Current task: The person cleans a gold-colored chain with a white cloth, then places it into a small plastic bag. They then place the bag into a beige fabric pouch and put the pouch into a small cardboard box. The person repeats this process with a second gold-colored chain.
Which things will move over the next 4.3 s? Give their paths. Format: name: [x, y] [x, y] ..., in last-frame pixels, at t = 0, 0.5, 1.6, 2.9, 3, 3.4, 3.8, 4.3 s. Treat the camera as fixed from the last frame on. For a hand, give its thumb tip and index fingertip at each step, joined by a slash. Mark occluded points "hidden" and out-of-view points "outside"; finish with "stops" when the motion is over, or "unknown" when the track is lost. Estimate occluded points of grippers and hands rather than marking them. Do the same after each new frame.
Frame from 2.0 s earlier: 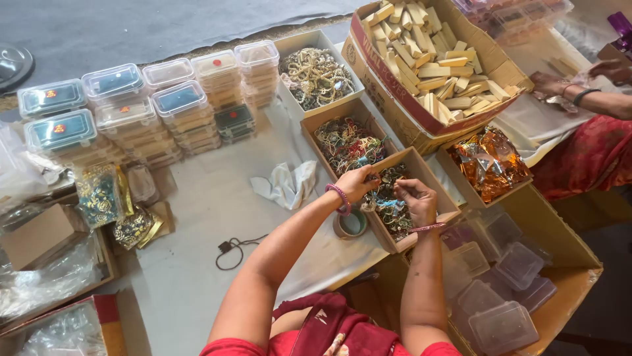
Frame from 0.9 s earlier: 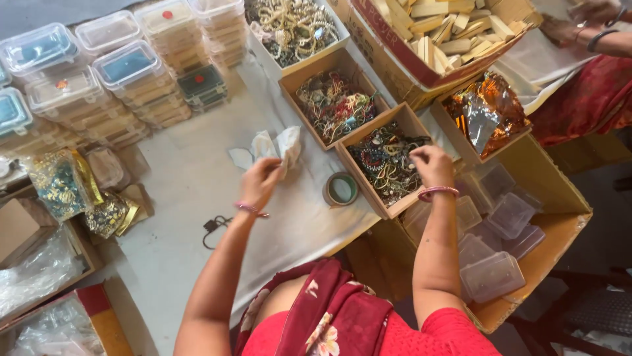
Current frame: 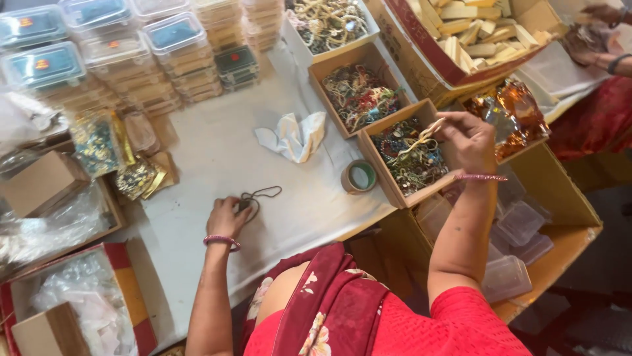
dark cord necklace with square pendant: [253, 199] [258, 205] [250, 210] [256, 199] [254, 202] [235, 208] [245, 203] [248, 192]
cream-gold cord necklace: [423, 137] [268, 171] [268, 183] [383, 140] stops
white cloth: [293, 136] [293, 136] [293, 136] [292, 136] [292, 139] [245, 224] [262, 158] [292, 157]
left hand: [250, 208]/[238, 201] [249, 195]/[254, 184] [222, 204]/[223, 202] [219, 213]/[213, 211] [214, 216]/[210, 213] [209, 218]/[205, 215] [213, 218]/[210, 216] [209, 214]/[206, 214]
right hand: [444, 121]/[440, 112] [278, 150]/[270, 146] [279, 181]/[277, 177] [281, 163]/[278, 142] [286, 159]/[283, 135] [264, 221]/[244, 226] [276, 164]/[270, 160] [302, 167]/[282, 157]

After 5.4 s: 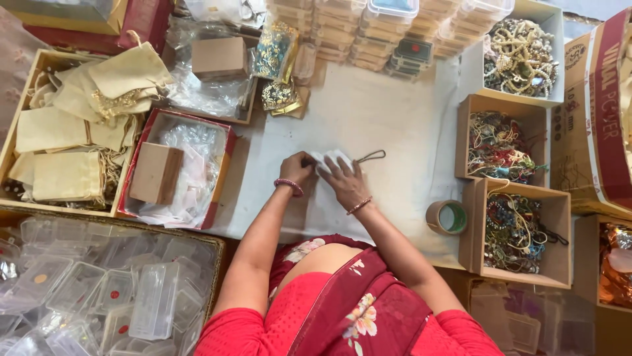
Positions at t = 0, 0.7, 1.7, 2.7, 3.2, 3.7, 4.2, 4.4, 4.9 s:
dark cord necklace with square pendant: [363, 158] [345, 163] [364, 162] [346, 171] [348, 168] [347, 169] [339, 167] [351, 169] [330, 166]
white cloth: [332, 164] [389, 160] [332, 161] [422, 160] [422, 160] [396, 156] [376, 154] [407, 156] [365, 164]
right hand: [345, 179]/[322, 164] [391, 170]/[382, 159] [337, 175]/[324, 159] [389, 171]/[389, 174] [388, 166]/[390, 164] [402, 161]/[398, 151] [365, 182]/[369, 157] [404, 171]/[402, 157] [374, 182]/[365, 167]

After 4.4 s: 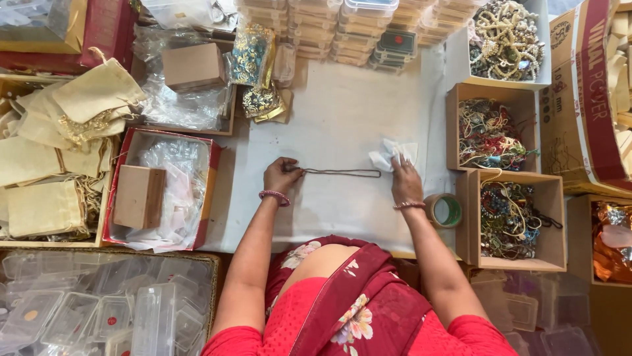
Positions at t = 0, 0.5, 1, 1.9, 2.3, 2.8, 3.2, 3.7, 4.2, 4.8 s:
dark cord necklace with square pendant: [338, 172] [317, 170] [366, 169] [346, 167] [341, 169] [350, 167] [356, 169] [307, 180] stops
cream-gold cord necklace: [498, 185] [498, 185] [498, 185] [498, 185] [498, 185] [498, 185] [493, 182] [488, 169] [368, 159] [362, 174]
white cloth: [393, 155] [351, 167] [326, 163] [403, 150] [365, 148] [407, 151] [454, 155] stops
left hand: [300, 169]/[296, 162] [297, 169]/[293, 161] [299, 168]/[293, 159] [306, 168]/[300, 161] [306, 171]/[301, 167] [311, 169]/[302, 169] [324, 169]/[318, 163] [361, 185]/[358, 176] [367, 176]/[363, 171] [358, 176]/[353, 176]
right hand: [391, 170]/[389, 156] [362, 184]/[351, 169] [344, 179]/[323, 163] [417, 165]/[421, 153] [373, 163]/[363, 152] [410, 159]/[420, 149] [480, 168]/[485, 171] [483, 158]/[489, 159] [388, 156]/[391, 150] [365, 180]/[364, 156]

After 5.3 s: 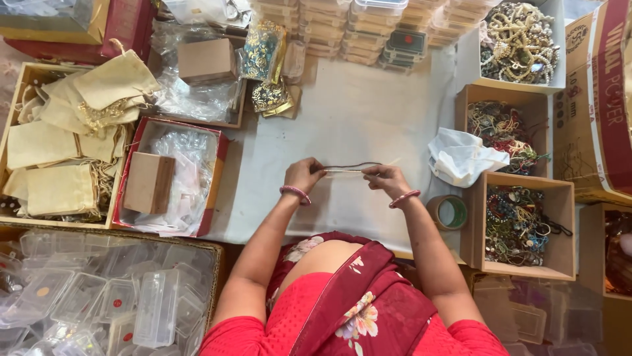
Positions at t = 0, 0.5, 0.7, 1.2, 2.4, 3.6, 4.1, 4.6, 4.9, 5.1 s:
dark cord necklace with square pendant: [346, 166] [345, 164] [348, 165] [323, 164] [325, 163] [341, 162] [351, 162] [354, 166] [344, 157] [343, 163]
cream-gold cord necklace: [351, 171] [349, 165] [351, 165] [320, 167] [327, 167] [344, 165] [351, 160] [358, 158] [345, 152] [344, 159]
white cloth: [463, 157] [464, 147] [458, 147] [350, 154] [362, 147] [405, 146] [423, 160] stops
left hand: [325, 171]/[322, 168] [310, 175]/[297, 169] [313, 172]/[304, 167] [308, 162]/[303, 162] [309, 162]/[305, 161] [317, 165]/[308, 164] [349, 160]/[342, 155] [354, 163]/[356, 171] [347, 148]/[349, 153] [346, 156]/[341, 157]
right hand: [368, 176]/[364, 172] [445, 164]/[454, 134] [452, 147]/[447, 143] [332, 182]/[332, 157] [370, 162]/[359, 148] [381, 167]/[390, 144] [339, 170]/[343, 150] [368, 155]/[362, 153] [341, 173]/[340, 174] [347, 172]/[347, 165]

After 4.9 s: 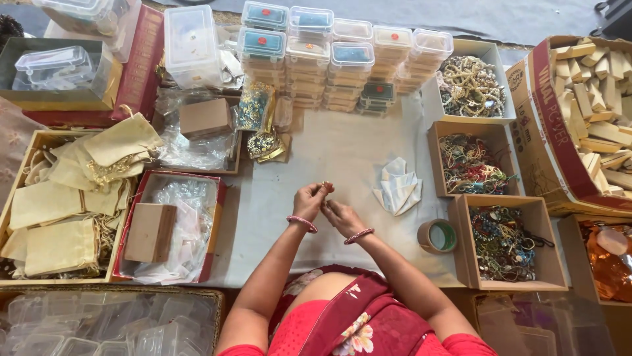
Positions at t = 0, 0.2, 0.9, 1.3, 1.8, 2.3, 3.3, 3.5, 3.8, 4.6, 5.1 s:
dark cord necklace with square pendant: [325, 192] [325, 197] [326, 199] [329, 193] [330, 193] [328, 200] [327, 202] [325, 210] [335, 203] [326, 200] [327, 201]
cream-gold cord necklace: [326, 187] [326, 194] [330, 195] [330, 190] [331, 191] [330, 197] [325, 197] [326, 206] [335, 202] [328, 205] [328, 198]
left hand: [327, 183]/[330, 188] [327, 191]/[324, 193] [323, 189]/[329, 196] [329, 195]/[330, 193] [327, 194]/[331, 192] [318, 188]/[333, 195] [323, 190]/[323, 197] [326, 197]/[331, 205] [336, 205]/[339, 211] [323, 192]/[324, 190] [327, 195]/[328, 188]
right hand: [325, 208]/[324, 209] [330, 206]/[329, 199] [336, 199]/[334, 194] [341, 195]/[339, 189] [340, 190]/[339, 186] [338, 191]/[337, 186] [324, 218]/[322, 214] [327, 211]/[327, 207] [339, 203]/[336, 198] [337, 205]/[331, 191] [336, 205]/[331, 196]

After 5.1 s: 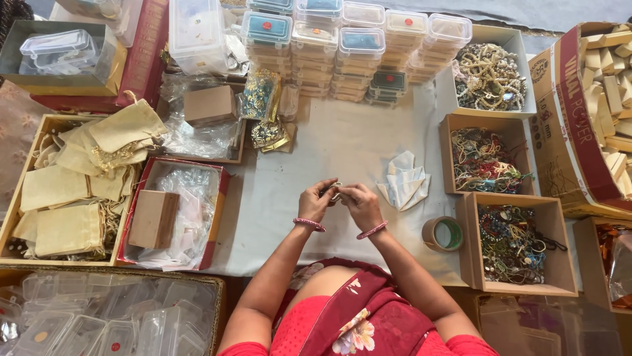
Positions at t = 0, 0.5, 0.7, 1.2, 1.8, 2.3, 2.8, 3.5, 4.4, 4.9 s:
dark cord necklace with square pendant: [335, 193] [332, 189] [330, 188] [335, 190] [344, 187] [345, 192] [338, 191] hidden [352, 202] [351, 201]
cream-gold cord necklace: [336, 190] [334, 184] [332, 179] [336, 185] hidden hidden [340, 188] hidden [350, 200] [350, 199]
left hand: [335, 187]/[336, 180] [334, 188]/[336, 182] [329, 185]/[334, 180] [333, 187]/[339, 183] [344, 195]/[340, 174] [346, 207]/[334, 174] [334, 188]/[333, 174] [352, 207]/[337, 177] [175, 175]/[179, 174] [174, 164]/[173, 167]
right hand: [343, 197]/[339, 188] [338, 200]/[337, 184] [336, 204]/[331, 184] [341, 200]/[337, 190] [350, 189]/[346, 176] [350, 185]/[347, 180] [343, 193]/[342, 183] [349, 185]/[347, 178] [357, 198]/[353, 191] [357, 198]/[353, 191]

